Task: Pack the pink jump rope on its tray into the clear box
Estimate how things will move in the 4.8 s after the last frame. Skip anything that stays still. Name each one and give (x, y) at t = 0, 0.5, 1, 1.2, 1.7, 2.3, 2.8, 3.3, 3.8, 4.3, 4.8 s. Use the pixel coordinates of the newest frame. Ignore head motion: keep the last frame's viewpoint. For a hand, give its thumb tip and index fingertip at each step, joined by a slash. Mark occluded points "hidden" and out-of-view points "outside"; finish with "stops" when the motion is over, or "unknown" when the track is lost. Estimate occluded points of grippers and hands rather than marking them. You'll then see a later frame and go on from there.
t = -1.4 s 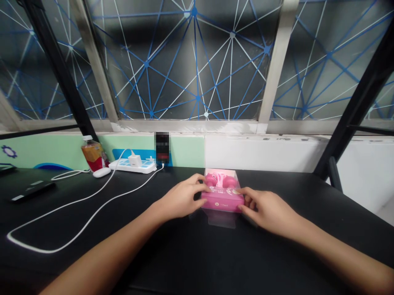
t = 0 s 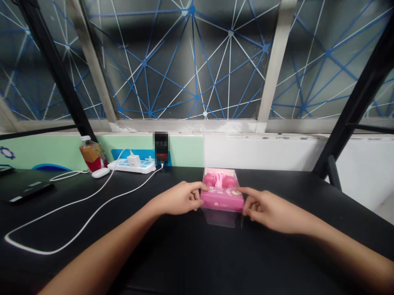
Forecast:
left hand: (204, 203)/(210, 195) (206, 199)/(210, 195) (208, 200)/(211, 197) (208, 200)/(211, 196) (210, 208)/(209, 200) (209, 203)/(203, 205) (209, 205)/(211, 197) (207, 198)/(210, 191) (207, 199)/(210, 193) stops
right hand: (248, 210)/(234, 191) (241, 205)/(234, 198) (237, 223)/(232, 210) (237, 222)/(233, 211) (240, 206)/(231, 195) (240, 203)/(231, 198) (240, 203)/(229, 196) (241, 201)/(230, 194) (241, 203)/(230, 196) (242, 204)/(229, 196) (247, 204)/(231, 198)

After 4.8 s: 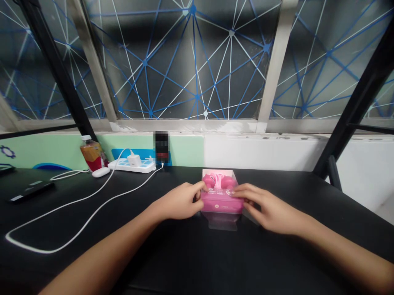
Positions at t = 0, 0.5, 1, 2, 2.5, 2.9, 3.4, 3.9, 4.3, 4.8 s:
clear plastic box: (220, 191) (220, 191) (221, 191) (222, 188) (223, 181) (220, 180) stops
pink jump rope: (219, 183) (219, 183) (219, 184) (222, 205) (228, 226) (226, 226) (223, 228) stops
pink cardboard tray: (221, 198) (221, 199) (222, 199) (223, 232) (228, 248) stops
left hand: (201, 202)/(209, 196) (207, 200)/(211, 194) (208, 199)/(211, 195) (206, 190)/(207, 187) (208, 180)/(209, 171) (214, 212)/(212, 201) (208, 210)/(208, 201) stops
right hand: (247, 205)/(231, 199) (242, 202)/(232, 197) (243, 202)/(233, 197) (248, 285)/(263, 292) outside (239, 216)/(231, 204) (240, 213)/(235, 205) (239, 213)/(232, 204) (236, 213)/(229, 197) (234, 214)/(230, 194)

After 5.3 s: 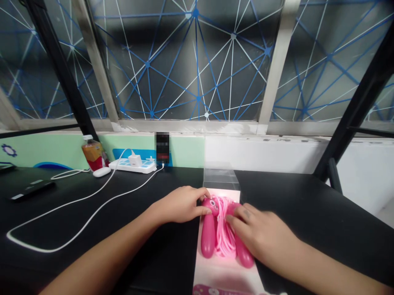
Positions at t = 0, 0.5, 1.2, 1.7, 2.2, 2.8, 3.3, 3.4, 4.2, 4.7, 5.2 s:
clear plastic box: (221, 181) (221, 181) (222, 179) (222, 179) (228, 185) (228, 188) (227, 189) (226, 190) stops
pink jump rope: (224, 228) (228, 214) (229, 219) (229, 215) (230, 204) (229, 201) (225, 192) (224, 192) (224, 185) stops
pink cardboard tray: (225, 248) (231, 235) (234, 241) (233, 236) (233, 224) (229, 228) (228, 212) (227, 213) (226, 198) stops
left hand: (212, 213)/(210, 201) (216, 199)/(214, 194) (207, 188)/(210, 182) (206, 192)/(210, 187) (212, 201)/(218, 199) (211, 200)/(218, 197) (209, 200)/(214, 199) (208, 200)/(213, 199) (212, 212)/(218, 196) (209, 205)/(214, 197) (206, 203)/(211, 198)
right hand: (238, 227)/(229, 223) (228, 237)/(217, 221) (233, 243)/(219, 231) (232, 238)/(220, 226) (232, 227)/(221, 213) outside/(222, 263) (247, 265)/(226, 234) (248, 251)/(228, 232) (242, 210)/(235, 191) (247, 211)/(238, 198) (248, 209)/(238, 198)

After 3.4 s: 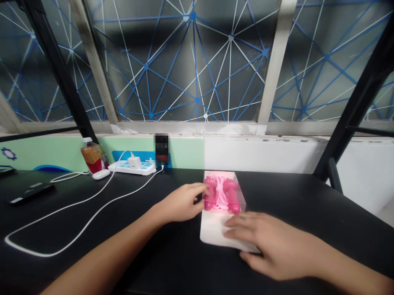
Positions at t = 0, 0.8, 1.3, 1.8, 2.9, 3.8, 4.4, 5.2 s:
pink jump rope: (221, 193) (221, 186) stops
pink cardboard tray: (223, 214) (223, 200) (222, 199) (222, 201) (220, 201) stops
left hand: (205, 202)/(210, 201) (208, 213)/(215, 197) (205, 206)/(211, 199) (203, 204)/(208, 199) (203, 204)/(204, 204) (210, 213)/(207, 205) (208, 209)/(209, 203) (208, 209)/(208, 208)
right hand: (244, 253)/(225, 234) (239, 211)/(232, 192) (244, 212)/(236, 199) (245, 210)/(235, 199) (237, 226)/(232, 217) (238, 210)/(231, 206) (237, 210)/(230, 209) (238, 211)/(233, 213)

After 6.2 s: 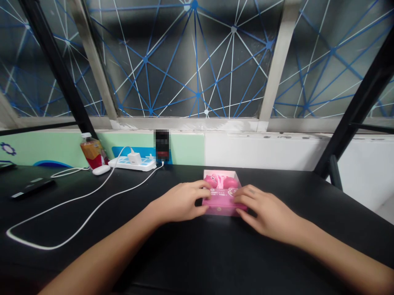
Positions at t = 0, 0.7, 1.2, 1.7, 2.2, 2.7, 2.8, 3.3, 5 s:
clear plastic box: (222, 192) (222, 192) (222, 193) (222, 193) (223, 192) (223, 193) (222, 192) (222, 192) (222, 179)
left hand: (206, 208)/(210, 205) (207, 206)/(213, 204) (207, 207)/(213, 204) (205, 207)/(213, 204) (204, 204)/(215, 199) (206, 202)/(216, 196) (208, 203)/(216, 196) (211, 203)/(216, 198) (210, 181)/(212, 173)
right hand: (242, 210)/(233, 206) (242, 209)/(232, 206) (242, 210)/(233, 206) (244, 205)/(232, 201) (247, 204)/(233, 200) (241, 205)/(234, 198) (242, 203)/(234, 198) (242, 206)/(235, 202) unknown

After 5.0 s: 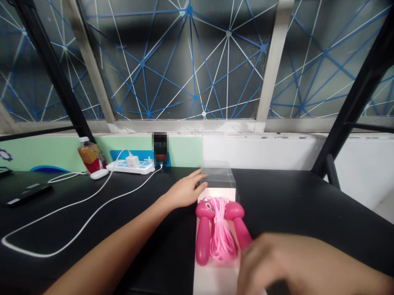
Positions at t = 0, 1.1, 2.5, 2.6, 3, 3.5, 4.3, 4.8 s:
pink jump rope: hidden (219, 230) (217, 228) (217, 228) (219, 229) (218, 229) (221, 217) (221, 215)
pink cardboard tray: hidden (221, 251) (221, 251) (221, 251) (221, 251) (221, 251) (224, 236) (224, 235)
left hand: (206, 184)/(208, 176) (205, 216)/(205, 205) (205, 217)/(203, 205) (206, 217)/(203, 205) (207, 215)/(202, 205) (202, 216)/(205, 206) (207, 201)/(208, 197) (202, 187)/(206, 176)

